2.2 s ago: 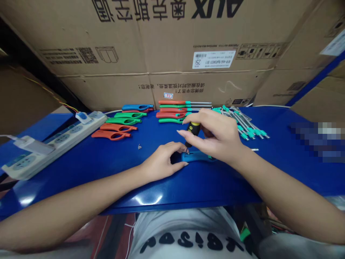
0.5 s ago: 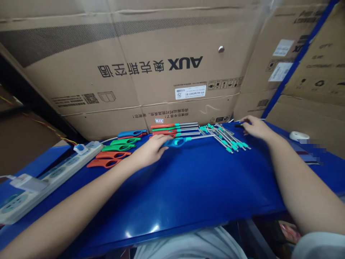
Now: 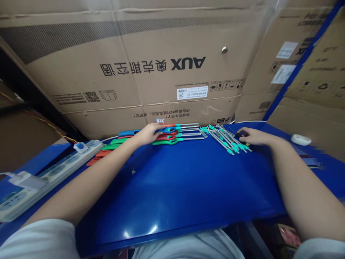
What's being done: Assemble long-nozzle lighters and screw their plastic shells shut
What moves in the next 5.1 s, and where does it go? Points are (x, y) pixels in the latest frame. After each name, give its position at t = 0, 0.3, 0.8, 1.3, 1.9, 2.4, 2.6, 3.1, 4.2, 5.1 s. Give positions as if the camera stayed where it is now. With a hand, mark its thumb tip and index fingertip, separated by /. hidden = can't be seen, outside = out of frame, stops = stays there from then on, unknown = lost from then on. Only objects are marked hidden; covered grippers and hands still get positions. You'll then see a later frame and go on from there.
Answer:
blue plastic shell half (cover): (128, 133) (128, 133) (128, 133) (128, 133) (138, 133) (137, 129) (144, 138) (174, 178) (175, 164) (176, 162)
blue plastic shell half (base): hidden hidden hidden hidden hidden hidden hidden (182, 182) (186, 174) (185, 175)
left hand: (162, 132)/(168, 128) (163, 133)/(167, 130) (161, 133)/(163, 131) (162, 131)/(162, 130) (140, 135)/(138, 133) (137, 130)/(137, 132) (149, 137)/(148, 139) (178, 189)/(183, 175) (169, 171)/(169, 160) (174, 182)/(175, 175)
right hand: (239, 139)/(236, 135) (238, 140)/(235, 136) (234, 131)/(235, 130) (232, 132)/(231, 131) (227, 128)/(221, 127) (214, 134)/(209, 133) (202, 140)/(197, 137) (187, 189)/(187, 179) (193, 167)/(200, 169) (224, 139)/(226, 140)

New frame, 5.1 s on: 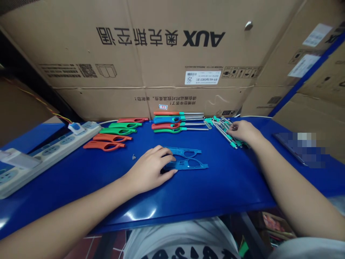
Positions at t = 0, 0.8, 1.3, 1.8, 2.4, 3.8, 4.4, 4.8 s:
blue plastic shell half (base): (186, 165) (185, 164) (184, 164) (182, 163) (181, 163) (178, 164) stops
metal nozzle tube with wires and green tip: (231, 128) (237, 118) (238, 113) (228, 124) (226, 127) (206, 144) stops
left hand: (177, 170)/(177, 164) (174, 169)/(175, 163) (174, 170)/(175, 163) (174, 168)/(173, 162) (173, 168)/(173, 162) (167, 124)/(167, 120) (165, 118)/(168, 116) (167, 119)/(168, 116)
right hand: (228, 132)/(230, 133) (231, 120)/(235, 121) (237, 116)/(236, 116) (222, 124)/(226, 127) (223, 131)/(226, 133) (204, 146)/(211, 147) stops

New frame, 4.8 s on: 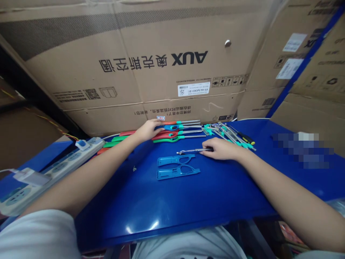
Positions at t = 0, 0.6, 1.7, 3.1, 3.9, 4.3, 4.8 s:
metal nozzle tube with wires and green tip: (204, 150) (204, 150) (205, 150) (206, 145) (202, 145) (201, 152) (203, 164)
left hand: (165, 129)/(166, 126) (164, 129)/(166, 127) (166, 139)/(168, 136) (174, 153)/(176, 145) (171, 174)/(172, 167) (172, 168)/(172, 166) (171, 167)/(176, 164)
right hand: (201, 153)/(209, 154) (201, 153)/(209, 154) (201, 153)/(209, 154) (199, 147)/(203, 147) (196, 146)/(197, 148) (194, 153)/(195, 154) (199, 169)/(199, 167)

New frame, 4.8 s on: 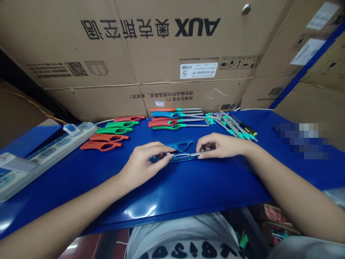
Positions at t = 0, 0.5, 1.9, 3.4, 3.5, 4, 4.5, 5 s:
right hand: (199, 159)/(199, 156) (200, 157)/(200, 155) (199, 157)/(201, 157) (205, 155)/(207, 157) (206, 154)/(208, 157) (203, 154)/(205, 154) (200, 159)/(204, 159) (199, 160)/(202, 157)

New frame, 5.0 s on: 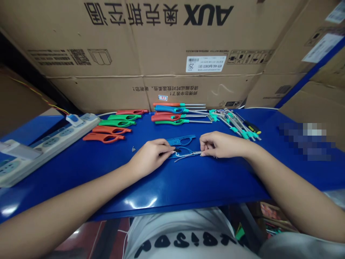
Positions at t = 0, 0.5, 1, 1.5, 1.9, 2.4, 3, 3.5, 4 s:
left hand: (174, 152)/(178, 152) (173, 153)/(173, 153) (170, 158)/(175, 150) (174, 158)/(181, 149) (175, 158)/(180, 153) (173, 158)/(180, 151) (174, 159)/(183, 157) (173, 165)/(181, 164) (175, 165)/(182, 165)
right hand: (201, 155)/(205, 153) (201, 155)/(205, 153) (201, 155)/(205, 154) (204, 154)/(209, 152) (203, 155)/(209, 152) (191, 157)/(188, 155) (191, 154)/(189, 151) (194, 160)/(189, 158) (195, 160)/(190, 160)

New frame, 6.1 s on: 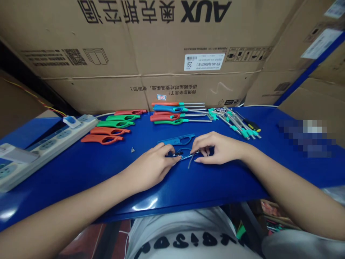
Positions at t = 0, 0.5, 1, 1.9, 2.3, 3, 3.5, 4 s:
blue plastic shell half (base): (181, 153) (180, 154) (182, 155) (179, 155) (179, 155) (176, 157) (175, 159) (174, 160)
small green plastic trigger: hidden hidden hidden (215, 132) (208, 139) (185, 154) (181, 157) (180, 157)
left hand: (174, 163)/(183, 160) (174, 163)/(182, 159) (174, 162)/(182, 157) (168, 161)/(178, 153) (169, 161)/(177, 152) (173, 163)/(179, 154) stops
right hand: (197, 161)/(191, 156) (221, 121)/(219, 117) (220, 119)/(219, 120) (218, 132)/(215, 132) (209, 142)/(213, 141) (193, 154)/(191, 156) (188, 157)/(188, 159) (188, 158)/(189, 161)

